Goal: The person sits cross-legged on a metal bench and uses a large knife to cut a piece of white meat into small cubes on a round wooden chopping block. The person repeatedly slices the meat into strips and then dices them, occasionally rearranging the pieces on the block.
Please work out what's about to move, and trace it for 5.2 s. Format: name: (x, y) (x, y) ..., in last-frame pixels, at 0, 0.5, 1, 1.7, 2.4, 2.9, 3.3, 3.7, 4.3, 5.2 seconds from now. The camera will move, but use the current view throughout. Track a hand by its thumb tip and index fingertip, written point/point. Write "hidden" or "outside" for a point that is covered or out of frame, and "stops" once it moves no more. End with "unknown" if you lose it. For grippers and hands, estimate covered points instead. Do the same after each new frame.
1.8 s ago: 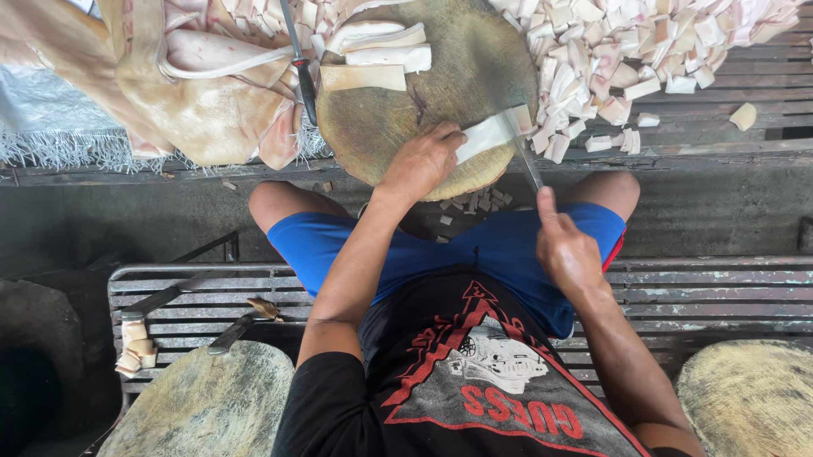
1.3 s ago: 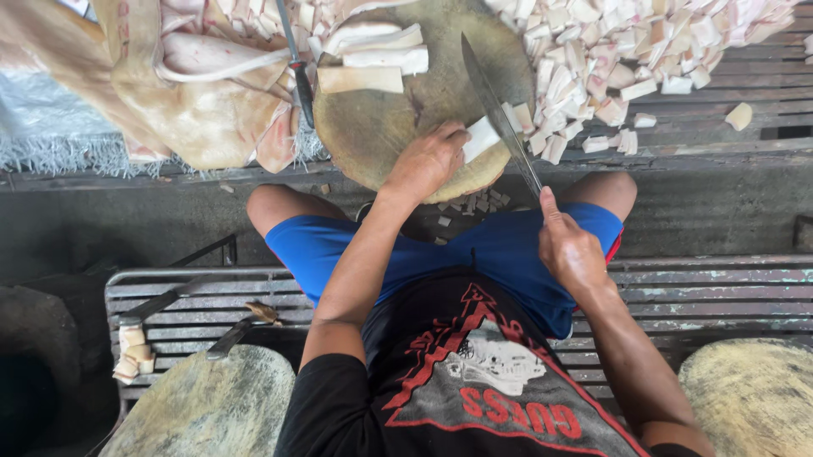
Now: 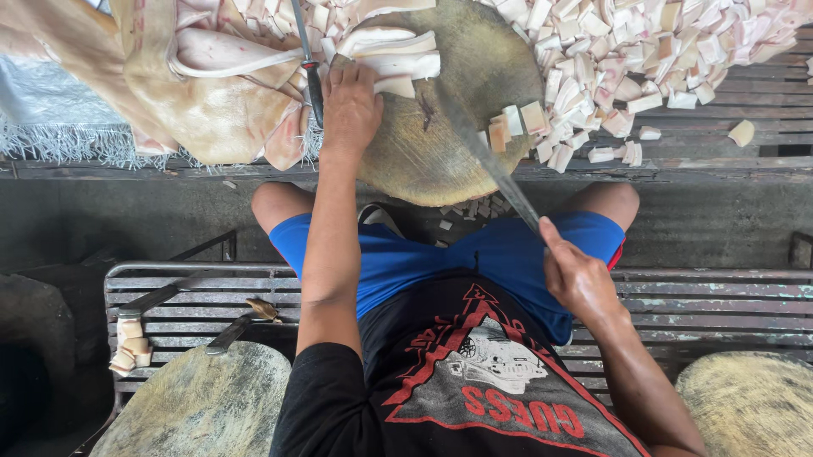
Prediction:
large machete knife: (493, 165) (547, 119) (615, 115) (533, 116) (519, 154) (484, 175) (577, 102) (573, 107) (577, 108) (545, 114)
tan pork skin strip: (381, 86) (475, 129) (491, 146) (477, 151) (484, 144) hidden hidden hidden hidden hidden
thick white pork skin strip: (401, 66) (401, 66) (401, 66) (401, 66) (401, 66) (406, 66) (412, 72) (416, 72) (493, 143) (485, 154)
left hand: (377, 98)/(373, 74) (467, 137)/(462, 124) (478, 175)/(472, 138) (462, 169)/(460, 148) (476, 164)/(467, 145) (389, 93)/(385, 54) (409, 85)/(399, 44) (414, 86)/(413, 58) (478, 167)/(478, 134) (448, 174)/(462, 158)
right hand: (552, 252)/(552, 214) (572, 212)/(580, 172) (583, 226)/(609, 198) (567, 234)/(576, 196) (550, 246)/(557, 206) (552, 253)/(555, 216) (592, 191)/(606, 156) (590, 195)/(602, 158) (588, 221)/(610, 186) (571, 226)/(584, 189)

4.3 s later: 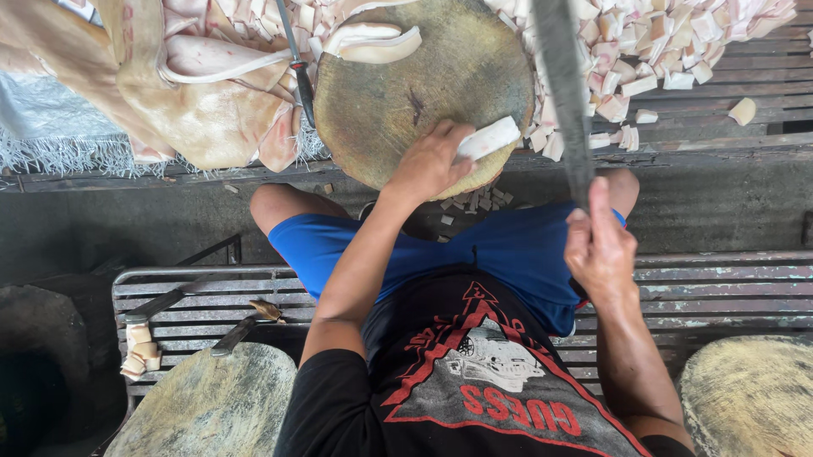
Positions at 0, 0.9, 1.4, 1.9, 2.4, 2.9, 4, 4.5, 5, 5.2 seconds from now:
large machete knife: (568, 102) (535, 109) (567, 110) (557, 109) (501, 139) (478, 163) (573, 94) (552, 109) (629, 89) (524, 123)
thick white pork skin strip: (483, 141) (476, 152) (476, 154) (472, 154) (472, 155) hidden hidden hidden hidden hidden
fatty pork skin strip: (363, 33) (363, 33) (363, 33) (363, 33) (363, 33) (373, 36) (371, 19) (482, 128) (483, 131) (480, 140)
left hand: (471, 165)/(470, 132) (441, 174)/(455, 157) (446, 169)/(457, 154) (447, 165)/(457, 153) (456, 161)/(453, 155) (370, 74)/(366, 30) (365, 23)/(356, 18) (471, 126)/(467, 116) (468, 163)/(472, 126) (465, 170)/(471, 121)
right hand: (584, 215)/(604, 180) (567, 221)/(577, 184) (572, 224)/(586, 190) (560, 228)/(572, 194) (543, 238)/(547, 203) (549, 247)/(546, 209) (591, 193)/(602, 152) (571, 210)/(586, 171) (589, 206)/(608, 173) (563, 216)/(569, 178)

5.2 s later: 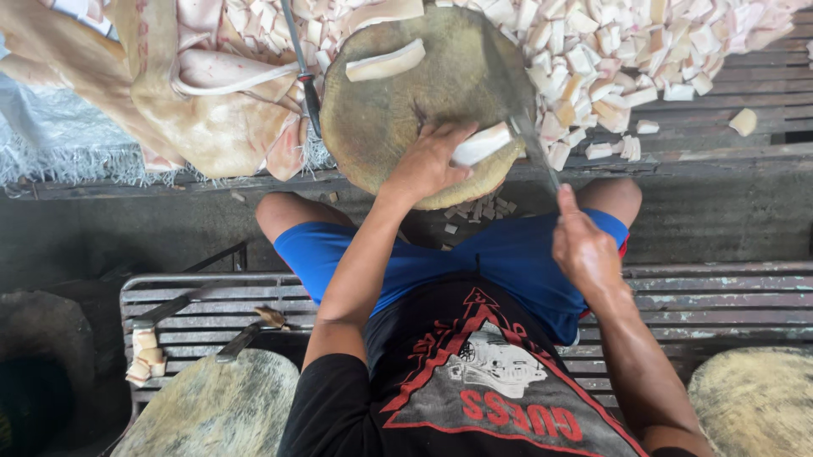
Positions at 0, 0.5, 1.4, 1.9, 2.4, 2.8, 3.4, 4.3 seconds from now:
large machete knife: (525, 127) (525, 126) (512, 136) (500, 126) (493, 128) (504, 131) (506, 133) (513, 132)
curved pork skin strip: (385, 65) (385, 65) (385, 65) (385, 65) (385, 65) (392, 54) (385, 54) (476, 147)
fatty pork skin strip: (480, 145) (473, 144) (463, 149) (457, 154) hidden hidden hidden hidden
left hand: (466, 174)/(472, 126) (459, 169)/(453, 139) (460, 169)/(452, 142) (459, 171)/(447, 145) (422, 144)/(408, 109) (378, 70)/(364, 23) (390, 73)/(385, 55) (453, 178)/(452, 143)
right hand: (565, 219)/(570, 181) (567, 225)/(573, 185) (553, 232)/(555, 192) (554, 236)/(556, 198) (543, 235)/(548, 194) (555, 211)/(556, 175) (562, 218)/(562, 181) (559, 222)/(564, 186)

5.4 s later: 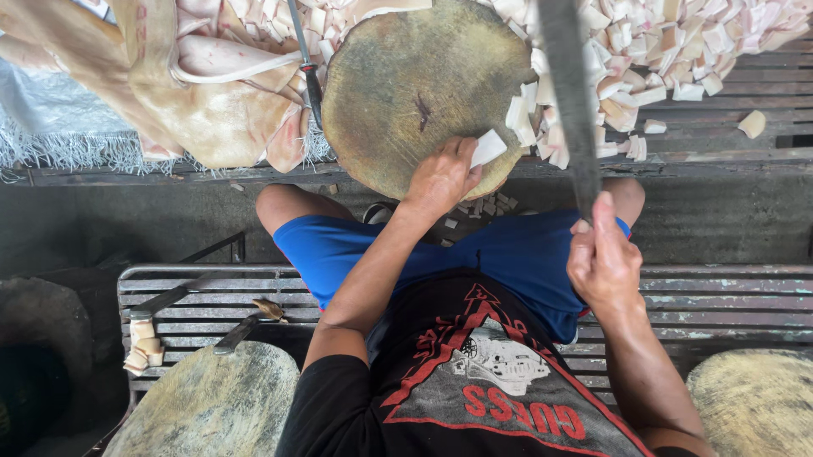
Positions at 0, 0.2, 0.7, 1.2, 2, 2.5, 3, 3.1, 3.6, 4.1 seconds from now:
large machete knife: (574, 108) (491, 142) (485, 143) (474, 169) (466, 64) (492, 43) (540, 95) (559, 90) (532, 122) (541, 112)
thin pork skin strip: (393, 5) (393, 5) (393, 5) (393, 5) (393, 5) outside (472, 131) (474, 130) (465, 147) (456, 149)
left hand: (476, 169)/(467, 148) (476, 167)/(468, 147) (480, 175)/(462, 149) (468, 190)/(459, 178) (408, 106)/(418, 81) (399, 5)/outside (459, 156)/(465, 126) (463, 165)/(464, 130) (459, 167)/(456, 124) (444, 171)/(439, 140)
right hand: (580, 230)/(598, 196) (548, 238)/(549, 198) (543, 243)/(541, 203) (555, 243)/(548, 209) (483, 126)/(487, 83) (496, 131)/(514, 86) (551, 194)/(568, 149) (567, 205)/(589, 164) (562, 235)/(572, 198) (555, 233)/(570, 199)

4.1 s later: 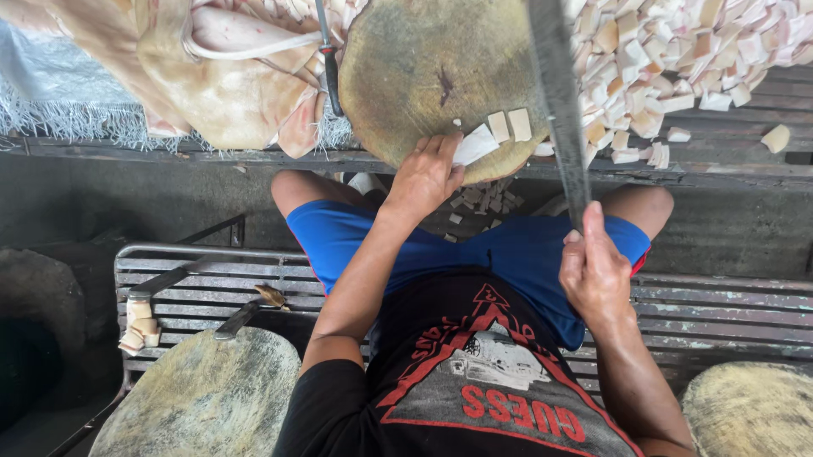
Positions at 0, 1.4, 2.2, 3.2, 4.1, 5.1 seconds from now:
large machete knife: (563, 114) (499, 143) (420, 69) outside outside outside
large stamped pork skin sheet: hidden hidden hidden (191, 76) (197, 107) (197, 107)
folded tan pork skin piece: (95, 47) (95, 47) (95, 47) (95, 47) (20, 39) (58, 22)
left hand: (458, 169)/(455, 137) (447, 166)/(440, 147) (346, 94)/(332, 66) outside outside (131, 35)/(94, 43)
right hand: (567, 238)/(587, 204) (539, 258)/(544, 218) (446, 150)/(453, 99) (294, 66)/(294, 18) (261, 50)/(257, 2) (238, 62)/(231, 13)

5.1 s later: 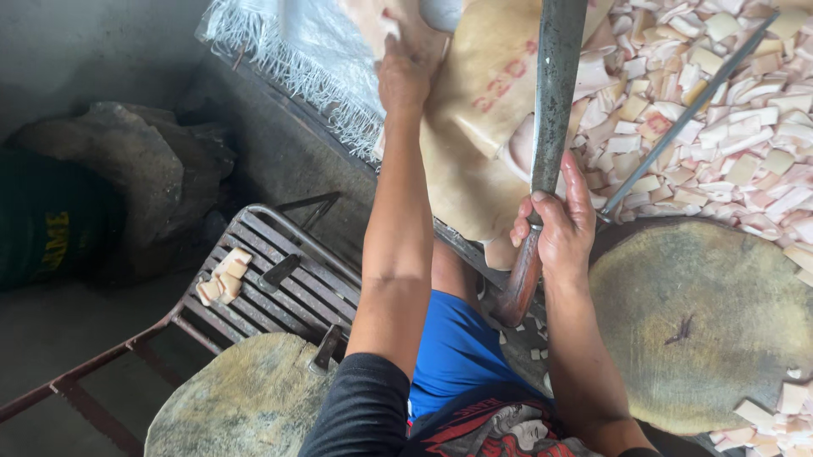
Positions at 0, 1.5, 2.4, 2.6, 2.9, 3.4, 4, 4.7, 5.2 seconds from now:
large machete knife: (553, 121) (656, 175) (804, 406) (789, 392) (802, 414) outside (771, 435) (723, 422) outside
long pork skin sheet: hidden (469, 109) (697, 307) (697, 297) (711, 315) outside (800, 403) (776, 405) (772, 399)
folded tan pork skin piece: (400, 32) hidden outside stops
left hand: (426, 50)/(385, 31) (450, 32)/(458, 37) (668, 248)/(644, 173) (655, 252)/(633, 189) (651, 306)/(667, 295) outside (681, 342)/(658, 276) (656, 343)/(648, 332) (644, 350)/(634, 335)
right hand: (538, 197)/(565, 149) (636, 252)/(677, 200) outside/(794, 455) (725, 454)/(778, 439) outside/(789, 454) outside outside outside outside

